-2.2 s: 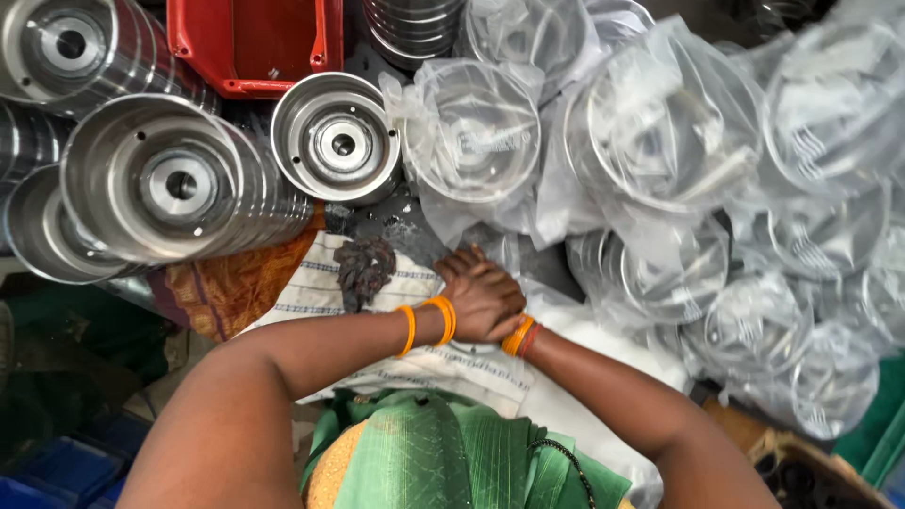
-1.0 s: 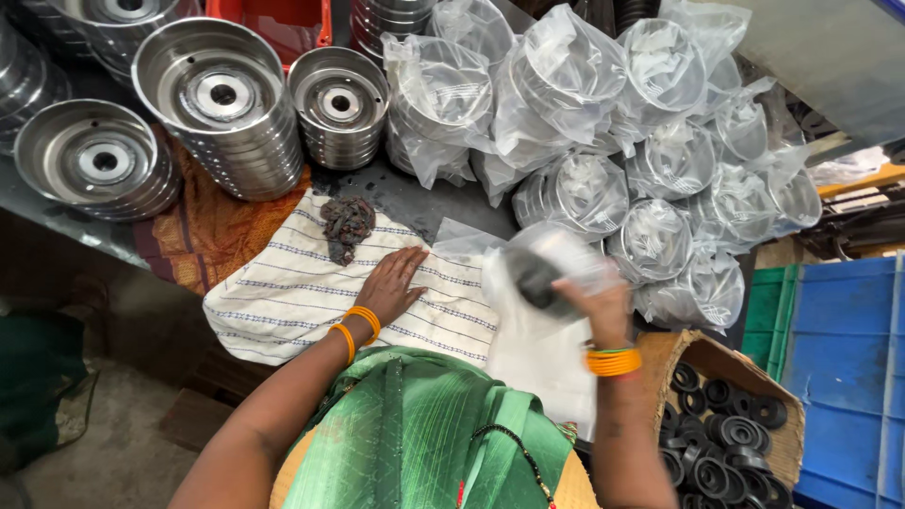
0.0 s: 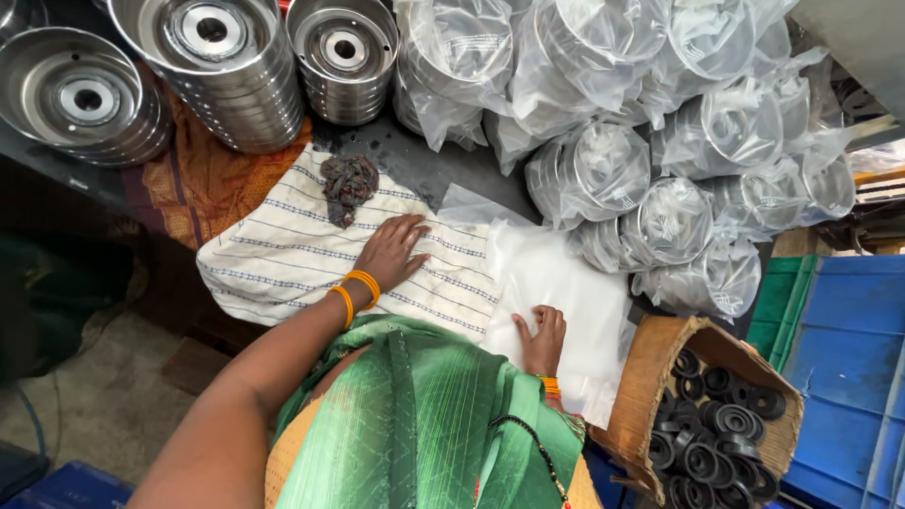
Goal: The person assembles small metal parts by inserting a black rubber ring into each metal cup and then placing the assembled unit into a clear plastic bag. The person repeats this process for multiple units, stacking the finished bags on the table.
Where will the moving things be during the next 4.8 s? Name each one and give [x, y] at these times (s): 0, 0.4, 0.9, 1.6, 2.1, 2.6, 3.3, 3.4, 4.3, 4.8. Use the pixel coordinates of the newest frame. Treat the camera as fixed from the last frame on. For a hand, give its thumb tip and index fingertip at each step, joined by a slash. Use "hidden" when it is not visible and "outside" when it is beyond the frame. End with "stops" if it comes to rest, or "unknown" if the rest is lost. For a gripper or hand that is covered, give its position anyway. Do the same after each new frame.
shiny metal cup: [342, 40] [342, 40] [342, 40] [323, 36] [516, 162] [469, 228] [433, 212] [458, 235] [472, 228] [485, 211]
clear plastic bag: [554, 297] [561, 268] [474, 219] [277, 231] [421, 202] [411, 189] [427, 199] [466, 212] [472, 220] [488, 206]
left hand: [428, 256]/[425, 227] [455, 253]/[455, 244] [456, 267]/[433, 248] [206, 219]/[189, 216] [414, 184]/[416, 178] [466, 211]/[479, 186] [507, 260]/[521, 252] [470, 172]/[479, 179] [438, 263]/[461, 252] [477, 225]/[473, 222]
right hand: [518, 315]/[533, 311] [555, 292]/[556, 297] [468, 245]/[468, 247] [335, 99]/[333, 72] [551, 201]/[572, 162] [514, 239]/[495, 219] [488, 230]/[479, 217] [485, 243]/[485, 232] [580, 259]/[602, 233] [665, 347]/[714, 335]

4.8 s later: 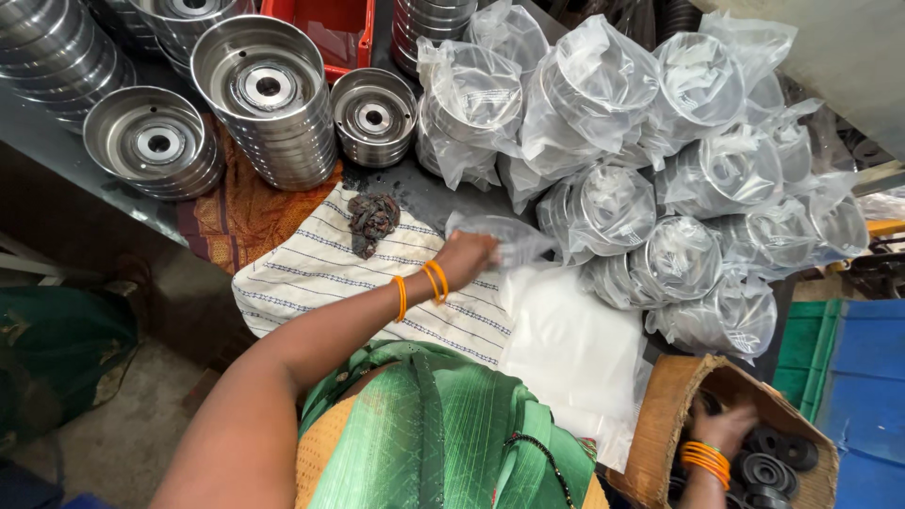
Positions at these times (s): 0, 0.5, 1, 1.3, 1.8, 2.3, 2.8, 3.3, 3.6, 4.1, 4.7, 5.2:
shiny metal cup: [498, 246] [470, 254] [462, 256] [461, 257] [472, 262] [468, 259] [464, 256] [470, 280] [519, 297] [641, 205] [631, 190] [631, 190]
clear plastic bag: [502, 243] [473, 252] [467, 244] [465, 244] [488, 227] [489, 241] [465, 250] [477, 272] [525, 295] [639, 201] [629, 190] [629, 190]
black rubber ring: hidden hidden [472, 253] [467, 251] [467, 254] [467, 256] [467, 259] [471, 289] [502, 308] hidden hidden hidden
clear plastic bag: hidden hidden hidden hidden hidden hidden hidden hidden hidden hidden [569, 329] [514, 257]
left hand: [491, 260]/[487, 258] [434, 241]/[429, 227] [461, 277]/[459, 229] [462, 272]/[459, 233] [482, 253]/[484, 238] [499, 283]/[492, 267] [453, 246]/[433, 221] [435, 300]/[437, 247] [440, 298]/[437, 251] [440, 293]/[436, 261] [438, 291]/[436, 264] [495, 284]/[484, 285]
right hand: [681, 388]/[731, 377] [722, 397]/[726, 401] [490, 245]/[485, 238] [475, 246]/[477, 230] [437, 261]/[430, 239] [414, 304]/[411, 257] [483, 231]/[491, 213] [485, 268]/[514, 253] [526, 310]/[534, 299] [605, 243]/[620, 219] [553, 349]/[556, 351] [509, 297]/[514, 294]

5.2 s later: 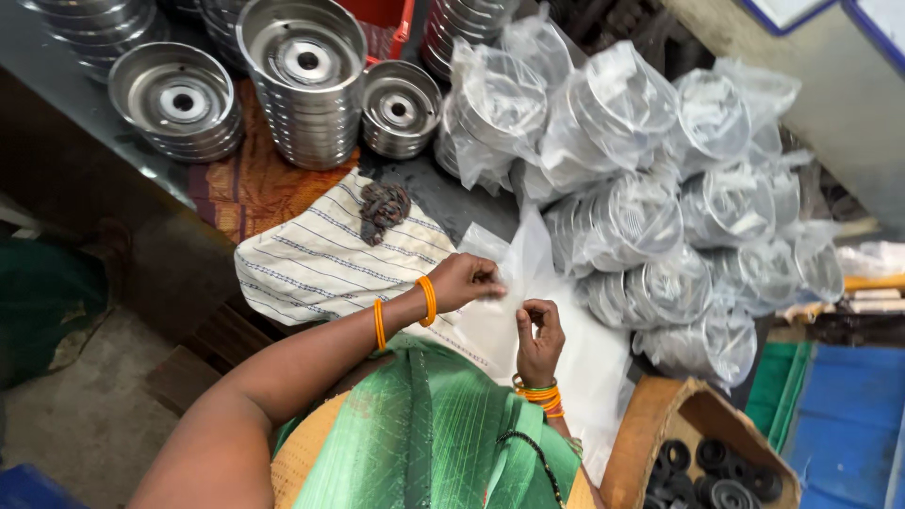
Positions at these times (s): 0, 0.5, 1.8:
clear plastic bag: [527, 269] [391, 219] [457, 250]
shiny metal cup: [400, 102] [400, 102] [477, 304]
left hand: [508, 292]/[495, 292] [365, 227]/[339, 224] [492, 268]/[508, 250]
right hand: [519, 307]/[524, 305] [485, 204]/[486, 204] [483, 301]/[492, 285]

